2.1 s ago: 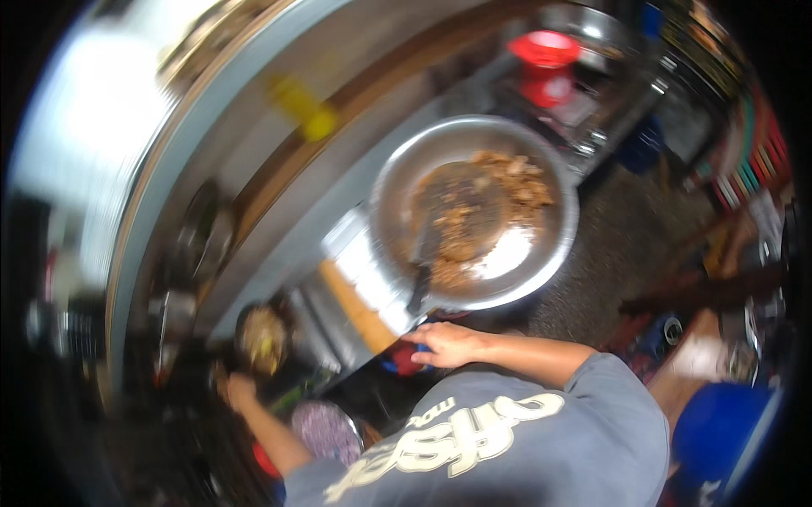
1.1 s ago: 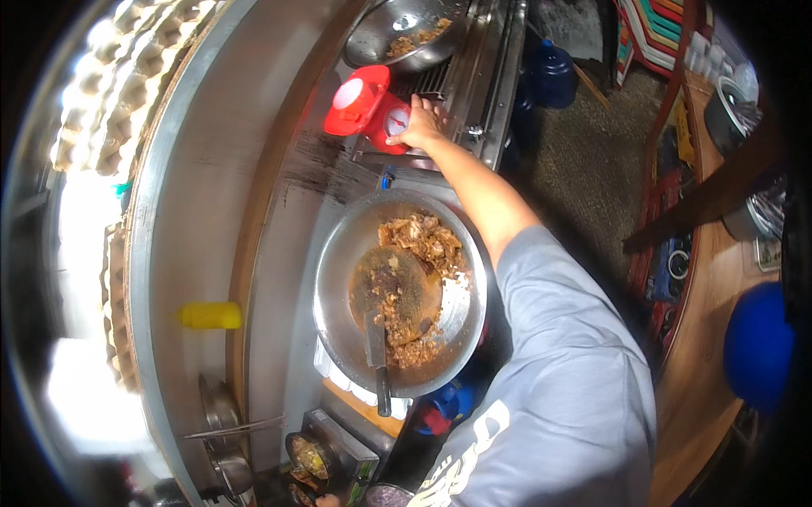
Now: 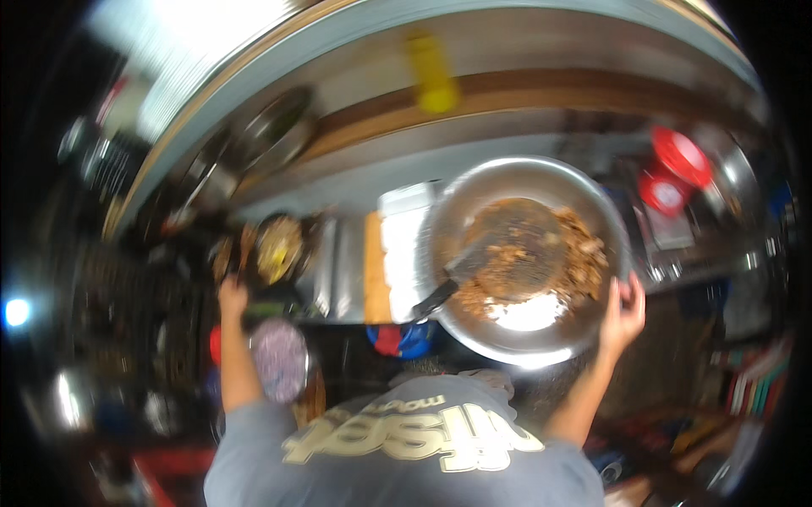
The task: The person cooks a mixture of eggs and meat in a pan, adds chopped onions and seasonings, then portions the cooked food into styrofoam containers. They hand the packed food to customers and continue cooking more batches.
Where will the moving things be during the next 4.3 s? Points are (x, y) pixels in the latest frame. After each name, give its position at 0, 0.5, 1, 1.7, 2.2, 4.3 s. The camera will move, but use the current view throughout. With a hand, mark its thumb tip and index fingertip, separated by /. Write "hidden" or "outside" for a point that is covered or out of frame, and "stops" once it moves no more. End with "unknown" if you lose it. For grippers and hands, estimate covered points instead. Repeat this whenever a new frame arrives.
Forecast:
wooden spatula: (241, 253) (260, 260) (251, 262) (271, 271) (302, 284) (321, 275)
blue plastic scoop: (274, 379) (274, 379) (274, 379) (274, 379) (281, 377) (306, 350)
large steel basin of chopped meat: (524, 261) (508, 256) stops
left hand: (239, 283)/(236, 277) (248, 273)/(249, 268) (246, 302)/(244, 295) (290, 336)/(295, 343) (287, 388)/(290, 390) (314, 353)/(317, 352)
right hand: (615, 284)/(629, 273) (316, 371)/(322, 367) (307, 330)/(311, 326) (296, 330)/(300, 332) (346, 332)/(350, 334) (357, 331)/(360, 329)

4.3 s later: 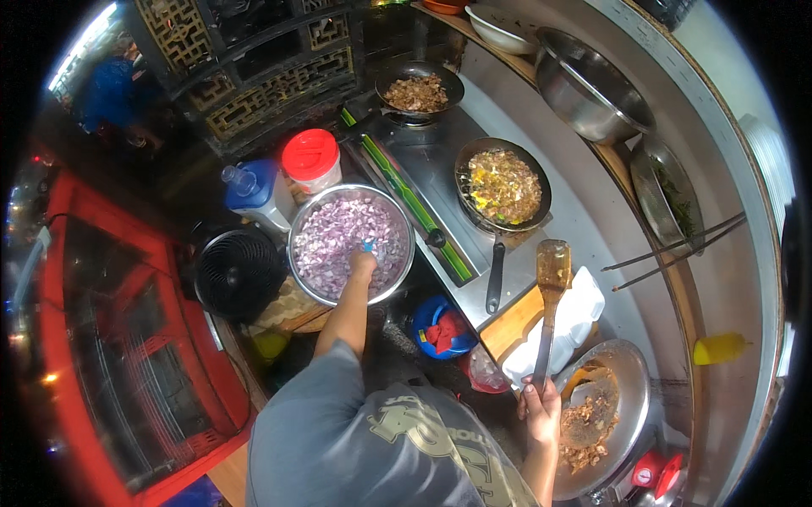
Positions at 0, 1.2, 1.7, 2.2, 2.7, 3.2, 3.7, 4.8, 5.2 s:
wooden spatula: (549, 304) (518, 256) (534, 265) (528, 270) (527, 272) (518, 249) (510, 263) (538, 260) (543, 256)
blue plastic scoop: (368, 247) (400, 72) (373, 225) (372, 239) (347, 246) (340, 187) (400, 66) (376, 272) (420, 0)
left hand: (366, 253)/(367, 254) (384, 99)/(382, 100) (354, 243)/(355, 241) (369, 244)/(369, 243) (342, 249)/(341, 252) (315, 190)/(316, 198) (385, 89)/(380, 84) (358, 296)/(358, 290) (389, 13)/(387, 8)
right hand: (527, 385)/(524, 381) (491, 328)/(489, 326) (511, 343)/(508, 338) (522, 357)/(518, 351) (520, 354)/(515, 347) (510, 327)/(506, 321) (488, 335)/(487, 331) (523, 342)/(519, 335) (516, 329)/(514, 322)

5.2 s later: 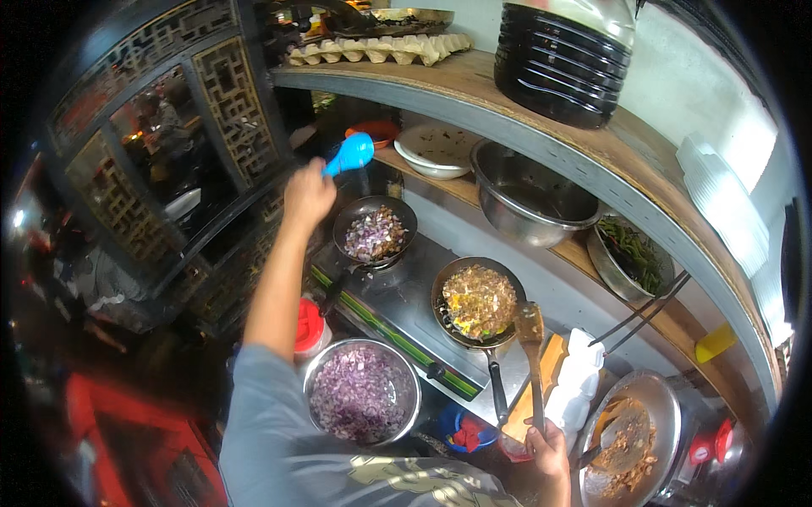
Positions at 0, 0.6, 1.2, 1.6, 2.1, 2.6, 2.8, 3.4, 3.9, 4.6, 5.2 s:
wooden spatula: (534, 361) (540, 380) (534, 384) (541, 391) (535, 389) (490, 347) (436, 319) (429, 308) (440, 258) (475, 288) (451, 331)
blue plastic scoop: (351, 153) (368, 137) (346, 144) (349, 166) (361, 138) (345, 135) stops
left hand: (327, 179)/(324, 172) (349, 134)/(341, 134) (322, 146)/(314, 145) (327, 176)/(321, 172) (338, 114)/(328, 105) (479, 403)/(480, 403) (420, 360)/(420, 356) (404, 316)/(401, 308) (417, 246)/(425, 238) (450, 288)/(453, 284) (430, 326)/(425, 320)
right hand: (530, 429)/(526, 423) (520, 445)/(517, 441) (520, 449)/(518, 447) (524, 457)/(523, 455) (516, 454)/(514, 449) (454, 455)/(463, 443) (483, 499)/(485, 481) (522, 496)/(523, 485) outside outside (548, 498)/(547, 494)

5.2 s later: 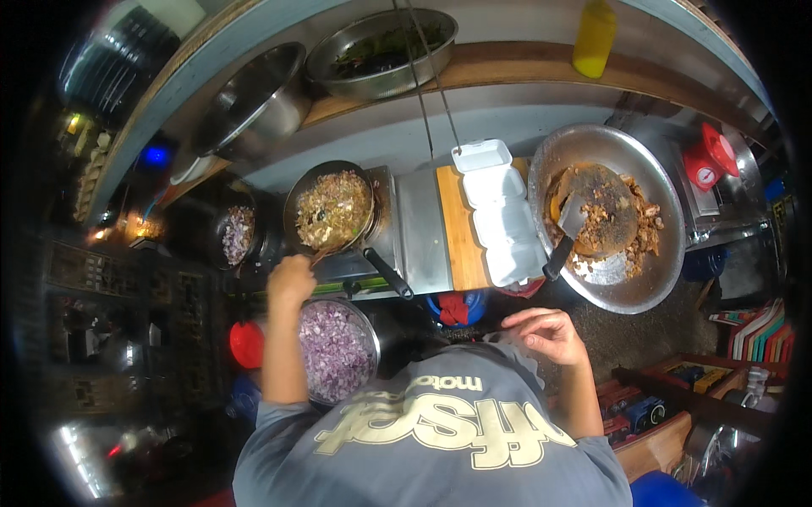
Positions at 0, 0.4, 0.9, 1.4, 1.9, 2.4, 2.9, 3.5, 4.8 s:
wooden spatula: (322, 252) (310, 211) (298, 246) (307, 229) (327, 224) (321, 242) (323, 236) (313, 265) (524, 184)
left hand: (300, 266)/(296, 264) (305, 217)/(297, 214) (277, 258)/(277, 251) (299, 246)/(302, 239) (316, 236)/(314, 235) (313, 267)/(305, 264) (331, 275)/(327, 267) (326, 288)/(330, 287) (403, 263)/(410, 268)
right hand: (522, 341)/(518, 338) (522, 323)/(519, 320) (398, 331)/(395, 327) (357, 308)/(358, 304) (495, 311)/(492, 306) (493, 301)/(484, 296) (470, 294)/(465, 285) (413, 288)/(409, 267) (560, 250)/(562, 251)

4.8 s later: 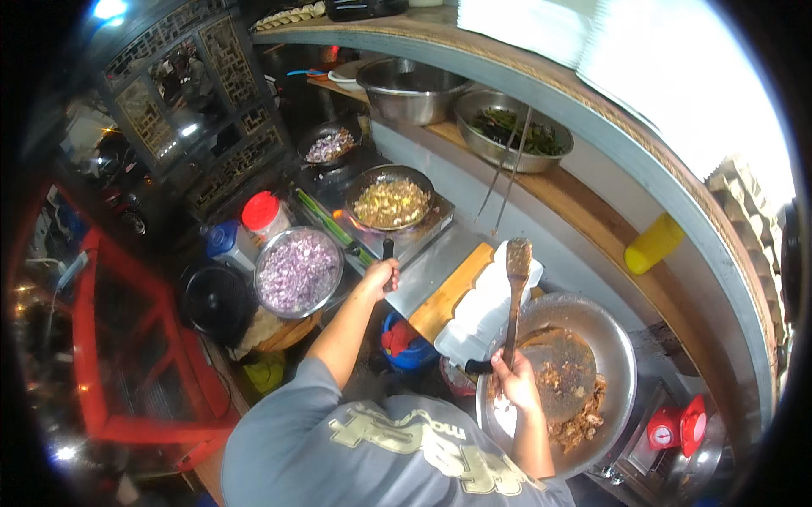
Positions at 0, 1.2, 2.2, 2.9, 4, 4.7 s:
wooden spatula: (515, 294) (498, 288) (430, 250) (302, 280) (283, 241) (295, 242)
yellow squeeze bottle: (653, 243) (653, 243) (653, 243) (531, 283) (426, 174) (433, 181)
left hand: (398, 267)/(398, 274) (379, 254)/(375, 258) (406, 306)/(413, 307) (306, 329)/(311, 331) (266, 282)/(268, 284) (274, 283)/(275, 284)
right hand: (493, 359)/(494, 362) (467, 347)/(469, 350) (511, 311)/(541, 290) (530, 296)/(537, 254) (440, 192)/(443, 169) (451, 196)/(450, 173)

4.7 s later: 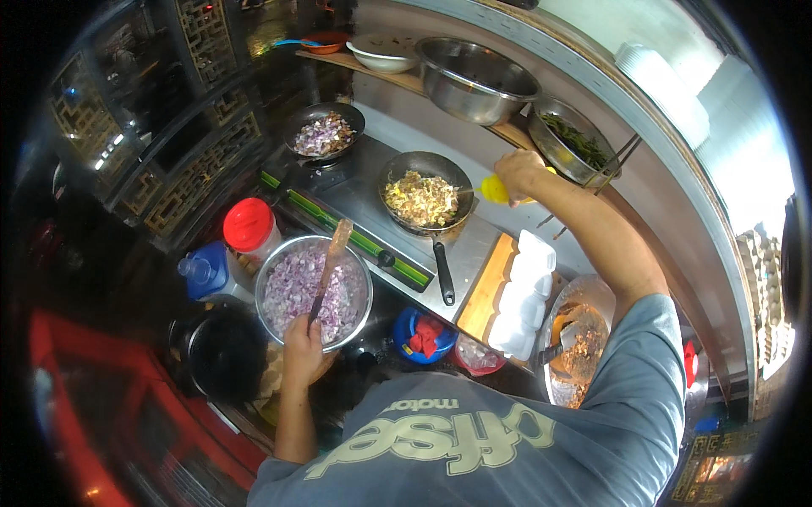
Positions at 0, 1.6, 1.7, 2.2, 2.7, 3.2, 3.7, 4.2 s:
black frying pan with egg and meat mixture: (425, 193) (425, 193) (425, 193) (425, 193) (428, 190) (436, 205) stops
wooden spatula: (330, 266) (366, 335) (383, 310) (409, 207) (406, 187) (424, 195) (416, 208) (407, 203)
yellow squeeze bottle: (505, 189) (619, 249) (661, 244) (670, 245) stops
left hand: (315, 324)/(314, 324) (360, 393)/(355, 385) (369, 365)/(364, 356) (393, 213)/(388, 208) (389, 191)/(385, 188) (411, 206)/(407, 203) (408, 231)/(405, 225) (396, 207)/(395, 197)
right hand: (518, 204)/(509, 177) (581, 262)/(601, 236) (641, 242)/(651, 240) (635, 282)/(658, 278) (407, 275)/(417, 270) (447, 287)/(448, 289) (456, 276)/(457, 284) (449, 275)/(452, 281)

